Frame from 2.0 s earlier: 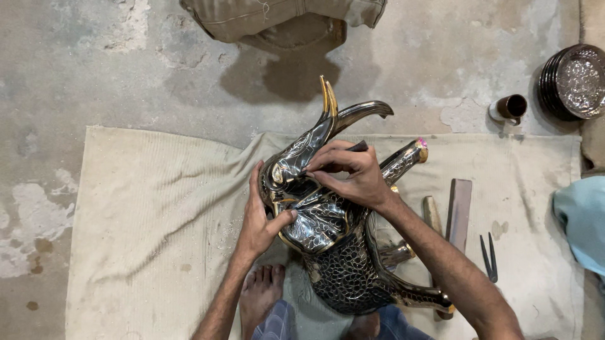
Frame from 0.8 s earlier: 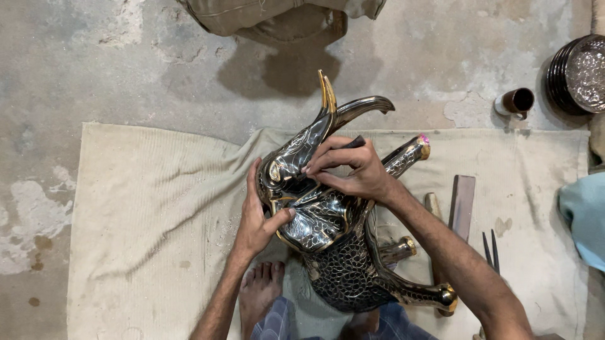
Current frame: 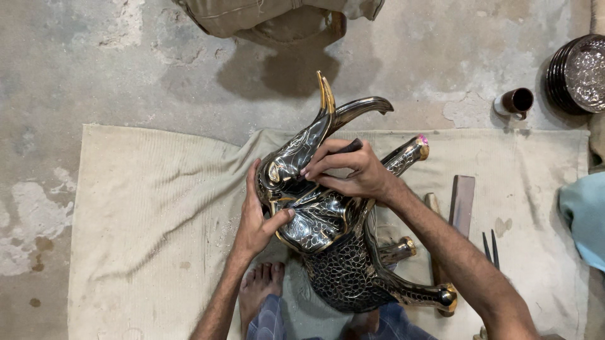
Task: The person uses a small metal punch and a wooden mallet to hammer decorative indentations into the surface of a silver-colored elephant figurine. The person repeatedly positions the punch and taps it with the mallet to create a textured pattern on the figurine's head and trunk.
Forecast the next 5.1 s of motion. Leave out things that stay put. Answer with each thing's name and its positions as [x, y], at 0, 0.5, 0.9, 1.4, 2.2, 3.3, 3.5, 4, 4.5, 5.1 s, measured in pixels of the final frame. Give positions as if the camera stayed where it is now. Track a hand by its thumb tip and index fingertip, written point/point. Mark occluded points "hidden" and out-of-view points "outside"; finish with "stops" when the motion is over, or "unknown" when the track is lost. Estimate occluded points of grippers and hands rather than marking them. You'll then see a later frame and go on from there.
small dark metal punch: [334, 158] [329, 155] [328, 155] [328, 158] [323, 160] [206, 171] [219, 150] [285, 131] [317, 141] [330, 145]
long wooden mallet stick: [438, 253] [438, 253] [438, 253] [438, 253] [438, 253] [438, 253] [438, 253] [466, 268] [502, 226] [425, 181]
left hand: [290, 215]/[255, 159] [289, 214]/[254, 161] [290, 215]/[256, 160] [288, 215]/[257, 160] [291, 214]/[256, 160] [215, 177]/[194, 152] [231, 166]/[210, 129] [289, 154]/[282, 111] [308, 158]/[321, 119] [316, 164]/[340, 134]
right hand: [313, 181]/[309, 175] [312, 182]/[307, 177] [313, 183]/[306, 179] [318, 185]/[308, 181] [325, 185]/[315, 183] [465, 231]/[461, 214] [458, 258]/[456, 241] [476, 276]/[473, 271] [470, 237]/[480, 213] [401, 210]/[418, 176]

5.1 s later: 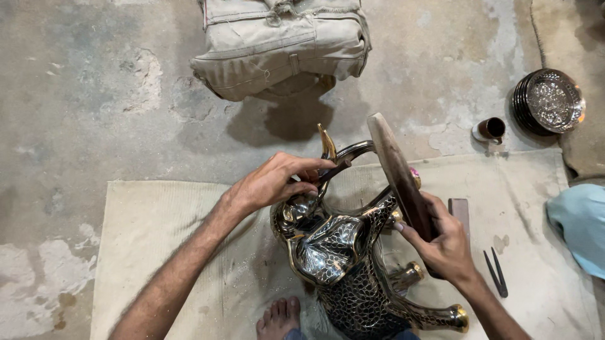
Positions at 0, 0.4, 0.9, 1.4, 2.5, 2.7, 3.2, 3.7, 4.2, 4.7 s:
small dark metal punch: [328, 175] [326, 177] [325, 171] [312, 164] [299, 163] [314, 164] [316, 168] [319, 170] [329, 179] [332, 191]
long wooden mallet stick: [408, 195] [394, 195] [398, 178] [391, 128] [380, 127] [386, 138] [400, 162] [408, 160] [395, 195] [387, 202]
left hand: [317, 193]/[335, 164] [316, 194]/[335, 167] [313, 188]/[328, 161] [309, 179]/[313, 150] [305, 179]/[299, 150] [311, 182]/[314, 151] [313, 185]/[319, 154] [316, 187]/[325, 157] [314, 195]/[333, 170] [314, 198]/[338, 182]
right hand: [400, 228]/[410, 195] [404, 220]/[414, 183] [403, 208]/[411, 163] [404, 174]/[391, 122] [401, 145]/[370, 108] [399, 169]/[388, 124] [410, 191]/[405, 146] [405, 193]/[411, 147] [396, 220]/[403, 180] [392, 227]/[403, 189]

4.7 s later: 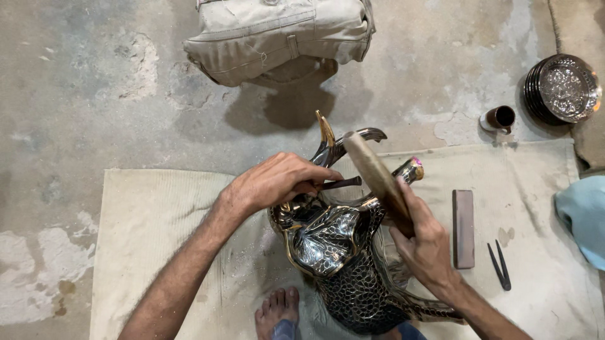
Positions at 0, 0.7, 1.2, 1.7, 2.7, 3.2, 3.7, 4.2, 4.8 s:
small dark metal punch: [334, 184] [320, 163] [308, 161] [290, 154] [292, 155] [312, 157] [317, 155] [320, 163] [330, 172]
long wooden mallet stick: [391, 198] [399, 169] [399, 158] [377, 102] [403, 113] [410, 133] [413, 135] [409, 162] [424, 186]
left hand: [314, 192]/[340, 175] [311, 182]/[322, 151] [305, 179]/[309, 149] [299, 174]/[289, 146] [303, 176]/[291, 148] [311, 177]/[312, 143] [314, 179]/[317, 147] [315, 181]/[322, 150] [315, 192]/[334, 165]
right hand: [395, 221]/[408, 183] [400, 194]/[410, 150] [407, 175]/[395, 129] [397, 127]/[369, 93] [410, 124]/[372, 99] [416, 163]/[410, 115] [412, 165]/[407, 117] [408, 193]/[401, 144] [408, 215]/[425, 175]

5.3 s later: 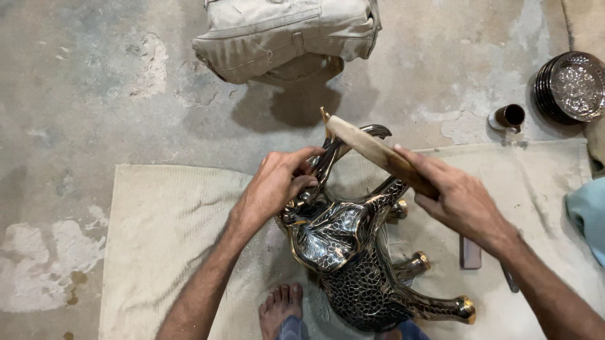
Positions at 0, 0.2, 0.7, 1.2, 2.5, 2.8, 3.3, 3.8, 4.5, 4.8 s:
small dark metal punch: [322, 161] [314, 156] [300, 151] [301, 152] [287, 158] [290, 158] [305, 154] [307, 156] [313, 156] [317, 156]
long wooden mallet stick: [402, 168] [406, 134] [399, 95] [407, 105] [367, 88] [399, 102] [419, 121] [400, 106] [421, 125] [429, 157]
left hand: [315, 181]/[323, 151] [312, 177]/[313, 146] [306, 175]/[298, 145] [307, 176]/[300, 144] [301, 176]/[287, 153] [302, 177]/[289, 156] [312, 176]/[304, 146] [314, 178]/[306, 149] [316, 180]/[312, 148] [317, 181]/[316, 145]
right hand: [415, 190]/[407, 140] [413, 167]/[394, 118] [416, 129]/[390, 79] [407, 124]/[381, 84] [386, 100]/[343, 80] [395, 111]/[351, 85] [423, 138]/[387, 100] [417, 130]/[384, 91] [430, 157]/[416, 107] [431, 185]/[425, 138]

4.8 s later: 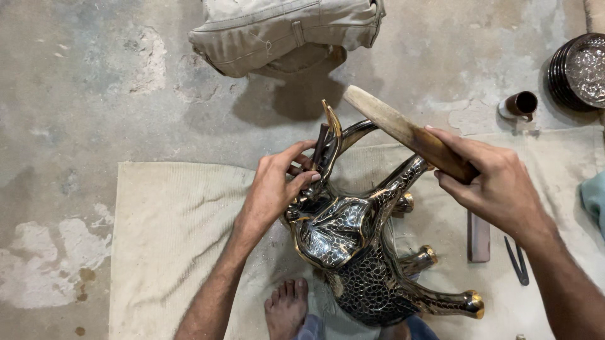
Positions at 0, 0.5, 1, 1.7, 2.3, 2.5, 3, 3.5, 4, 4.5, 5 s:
small dark metal punch: [319, 151] [331, 157] [340, 169] [314, 157] [312, 156] [304, 159] [299, 166] [295, 165] [292, 169] [299, 166] [314, 155]
long wooden mallet stick: [435, 151] [427, 175] [424, 193] [435, 143] [417, 127] [420, 128] [427, 132] [412, 120] [381, 112] [408, 127] [413, 138]
left hand: [318, 177]/[317, 140] [323, 180]/[330, 147] [324, 190]/[341, 161] [314, 180]/[316, 147] [311, 178]/[311, 147] [308, 179]/[304, 150] [305, 182]/[297, 155] [304, 183]/[292, 155] [302, 183]/[290, 159] [307, 181]/[296, 157] [317, 179]/[312, 145]
right hand: [437, 180]/[431, 131] [434, 194]/[431, 149] [424, 215]/[432, 172] [438, 174]/[437, 118] [422, 153]/[402, 107] [419, 146]/[395, 107] [418, 146]/[381, 111] [406, 134]/[369, 98] [396, 132]/[360, 88] [420, 148]/[386, 105] [425, 167]/[411, 115]

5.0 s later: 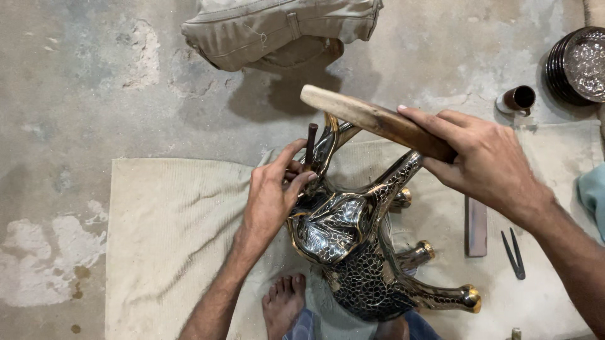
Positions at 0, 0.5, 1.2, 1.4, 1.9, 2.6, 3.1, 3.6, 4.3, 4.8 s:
small dark metal punch: [309, 151] [314, 152] [322, 158] [321, 159] [335, 174] [342, 189] [343, 199] [332, 188] [324, 179] [307, 175]
long wooden mallet stick: [408, 133] [416, 132] [428, 142] [421, 157] [432, 197] [432, 242] [391, 244] [411, 241] [414, 198] [386, 177]
left hand: [312, 175]/[307, 141] [316, 177]/[311, 143] [317, 181]/[320, 147] [317, 183]/[323, 150] [318, 191]/[336, 164] [318, 197]/[347, 182] [315, 194]/[350, 189] [307, 195]/[338, 180] [310, 195]/[325, 169] [303, 188]/[308, 161]
right hand: [420, 162]/[407, 110] [418, 163]/[410, 105] [423, 179]/[427, 120] [418, 184]/[424, 128] [414, 232]/[427, 183] [392, 257]/[411, 225] [385, 267]/[403, 240] [392, 260]/[411, 231] [416, 226]/[421, 179] [414, 200]/[406, 148]

